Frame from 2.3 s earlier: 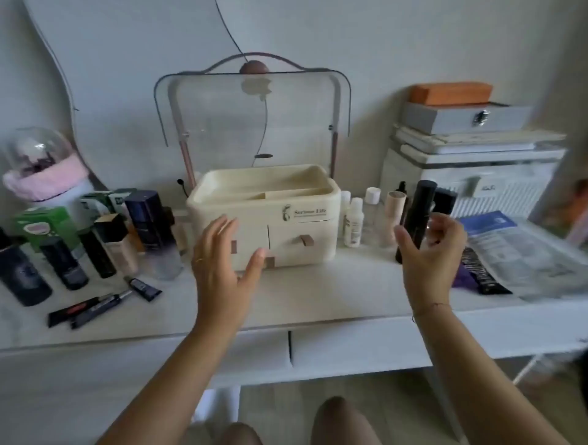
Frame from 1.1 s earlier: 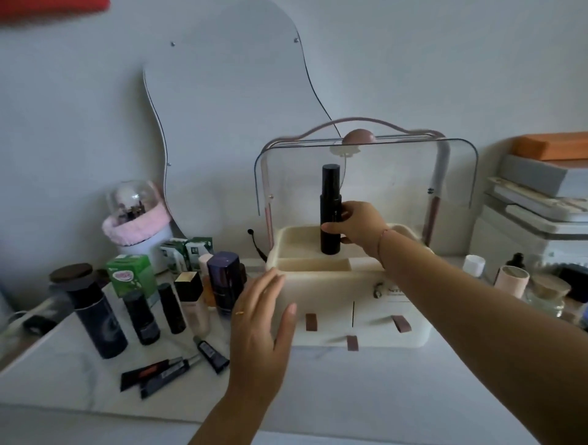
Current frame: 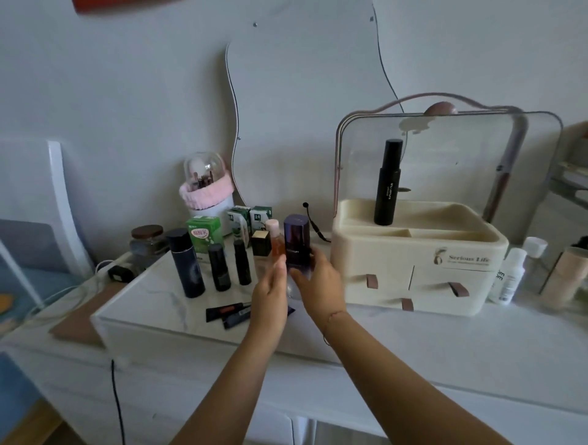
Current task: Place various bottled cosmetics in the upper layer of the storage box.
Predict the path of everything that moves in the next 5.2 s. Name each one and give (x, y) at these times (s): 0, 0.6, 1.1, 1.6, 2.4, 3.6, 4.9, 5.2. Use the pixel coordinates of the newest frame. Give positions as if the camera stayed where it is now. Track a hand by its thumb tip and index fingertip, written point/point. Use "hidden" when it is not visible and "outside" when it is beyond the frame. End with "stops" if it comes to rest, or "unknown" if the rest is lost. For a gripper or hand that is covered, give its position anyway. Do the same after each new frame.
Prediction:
tall slim black spray bottle: (389, 183) (389, 183) (389, 183) (389, 176) (375, 183) stops
purple gradient bottle: (297, 250) (386, 170) (356, 181) stops
dark navy bottle with black cap: (186, 263) (186, 263) (186, 263) (186, 263) (186, 263) (184, 262) (395, 188) (397, 187)
left hand: (283, 259)/(291, 250) (321, 235)/(327, 219) (349, 240)/(341, 217) (352, 244)/(343, 218) (351, 248)/(341, 220) (199, 259)/(187, 250) (377, 241)/(374, 224) (279, 236)/(257, 223)
right hand: (290, 269)/(300, 248) (358, 193)/(379, 166) (345, 192)/(359, 182) (359, 203)/(364, 201) (378, 206)/(382, 208) (391, 243)/(393, 242) (385, 203)/(396, 202) (394, 200)/(416, 189)

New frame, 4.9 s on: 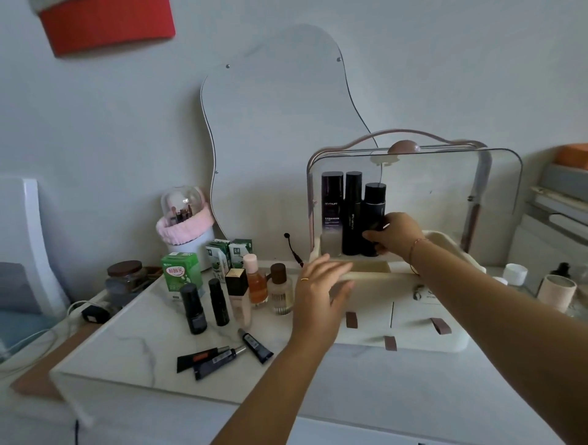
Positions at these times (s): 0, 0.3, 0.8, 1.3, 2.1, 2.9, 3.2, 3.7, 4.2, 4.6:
foundation bottle with gold-topped black cap: (239, 297) (239, 297) (244, 288) (362, 237) (391, 220) stops
beige cylindrical bottle: (555, 295) (555, 295) (555, 295) (555, 295) (555, 295) (555, 295) (556, 304) (468, 221) (413, 224) (419, 217)
left hand: (353, 277)/(350, 259) (253, 276)/(229, 263) (254, 279)/(246, 271) (371, 243)/(356, 214) (375, 280)/(367, 262) stops
right hand: (363, 234)/(374, 233) (371, 231)/(393, 219) (375, 238)/(387, 221) (358, 257)/(363, 255) (394, 230)/(400, 222) (550, 302)/(572, 304) (538, 304)/(554, 309) (443, 230)/(451, 214) (408, 222)/(406, 226) (414, 224)/(422, 214)

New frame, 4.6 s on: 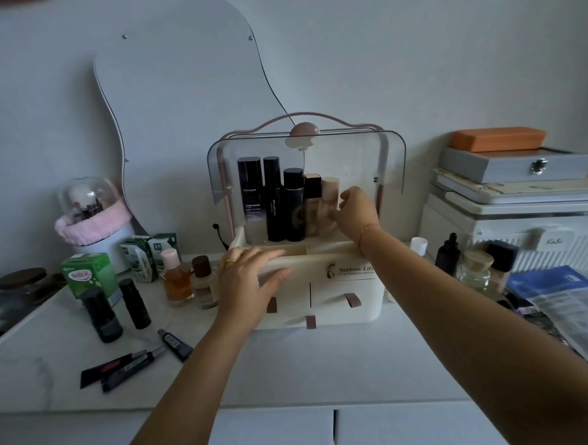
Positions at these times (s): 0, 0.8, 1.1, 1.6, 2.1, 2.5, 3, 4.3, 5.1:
square foundation bottle with black cap: (498, 265) (499, 266) (511, 261) (358, 205) (337, 214) (348, 212) stops
amber bottle with pink cap: (175, 277) (175, 277) (175, 277) (175, 277) (175, 277) (175, 277) (175, 277) (171, 272) (170, 258)
left hand: (288, 265)/(282, 249) (284, 269)/(281, 251) (286, 267)/(282, 251) (291, 267)/(284, 252) (331, 227)/(318, 214) (345, 229)/(333, 234) (348, 219)/(334, 226) (184, 250)/(161, 249) (177, 245)/(171, 238)
right hand: (332, 206)/(340, 196) (499, 263)/(508, 255) (509, 261)/(520, 255) (360, 215)/(363, 188) (349, 217)/(349, 213) (386, 231)/(375, 226) (388, 235)/(375, 230) (328, 271)/(325, 254) (324, 272)/(323, 256)

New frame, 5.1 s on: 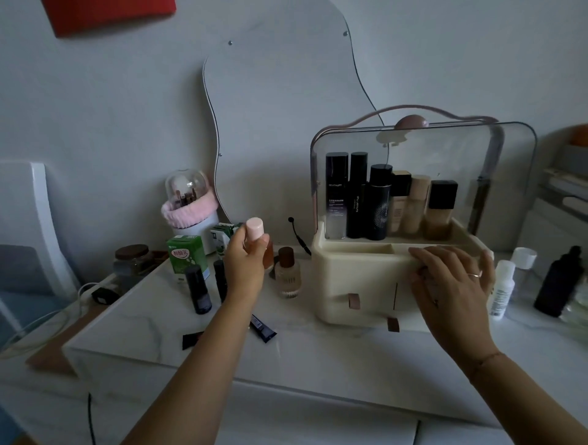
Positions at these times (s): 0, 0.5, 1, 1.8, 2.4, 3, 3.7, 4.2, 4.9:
amber bottle with pink cap: (259, 245) (317, 243) (362, 209) (352, 216) stops
clear perfume bottle with brown cap: (288, 273) (288, 273) (288, 273) (288, 272) (286, 259) (363, 221) (384, 216) (383, 221) (383, 221)
round glass bottle with wooden cap: (579, 306) (579, 306) (579, 306) (579, 306) (579, 306) (579, 306) (579, 306) (579, 306) outside
left hand: (266, 233)/(260, 227) (322, 228)/(318, 209) (337, 230)/(320, 215) (288, 260)/(272, 249) (303, 257)/(290, 249) (385, 228)/(352, 194) (375, 264)/(376, 246) (380, 264)/(377, 247) (381, 262)/(377, 248)
right hand: (416, 274)/(413, 257) (313, 266)/(319, 221) (347, 224)/(359, 201) (341, 228)/(358, 220) (367, 229)/(372, 210) (351, 251)/(356, 222) (370, 232)/(389, 224) (428, 229)/(441, 212) (577, 298)/outside

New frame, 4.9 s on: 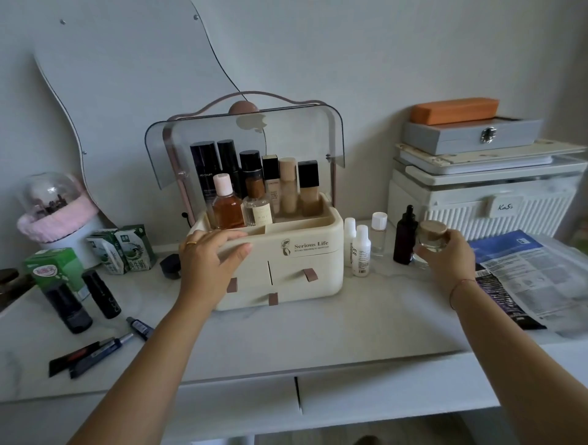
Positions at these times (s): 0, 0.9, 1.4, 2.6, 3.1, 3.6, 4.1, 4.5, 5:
round glass bottle with wooden cap: (430, 242) (285, 192) (283, 201) stops
small white bottle: (361, 250) (361, 250) (361, 250) (311, 190) (305, 191) (300, 191) stops
small white bottle: (349, 240) (349, 240) (349, 240) (349, 240) (349, 240) (349, 240) (349, 240) (360, 221) (306, 186)
right hand: (416, 247)/(434, 236) (275, 196)/(286, 174) (277, 208)/(292, 188) (304, 195)/(313, 180) (310, 194)/(315, 190) (317, 200)/(317, 193) (341, 241)/(357, 232) (355, 223)/(367, 214) (308, 194)/(317, 182)

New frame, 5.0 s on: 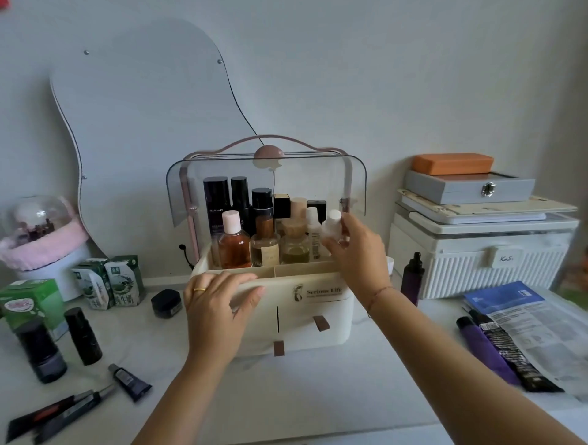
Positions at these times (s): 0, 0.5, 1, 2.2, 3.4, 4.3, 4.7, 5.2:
dark purple dropper bottle: (413, 278) (413, 278) (413, 278) (336, 236) (331, 243) stops
clear bottle with white cap: (390, 269) (390, 269) hidden hidden (386, 280) (286, 237) (299, 246) (300, 250)
left hand: (263, 284)/(256, 278) (263, 285)/(255, 279) (263, 285)/(255, 279) (263, 285)/(256, 279) (262, 284)/(255, 278) (303, 255)/(293, 238) (311, 264)/(298, 245) (293, 264)/(277, 235)
right hand: (323, 237)/(331, 226) (326, 234)/(335, 213) (361, 239)/(366, 239) (326, 249)/(332, 227) (376, 277)/(382, 275) (331, 274)/(340, 252) (326, 283)/(339, 252) (329, 286)/(342, 252)

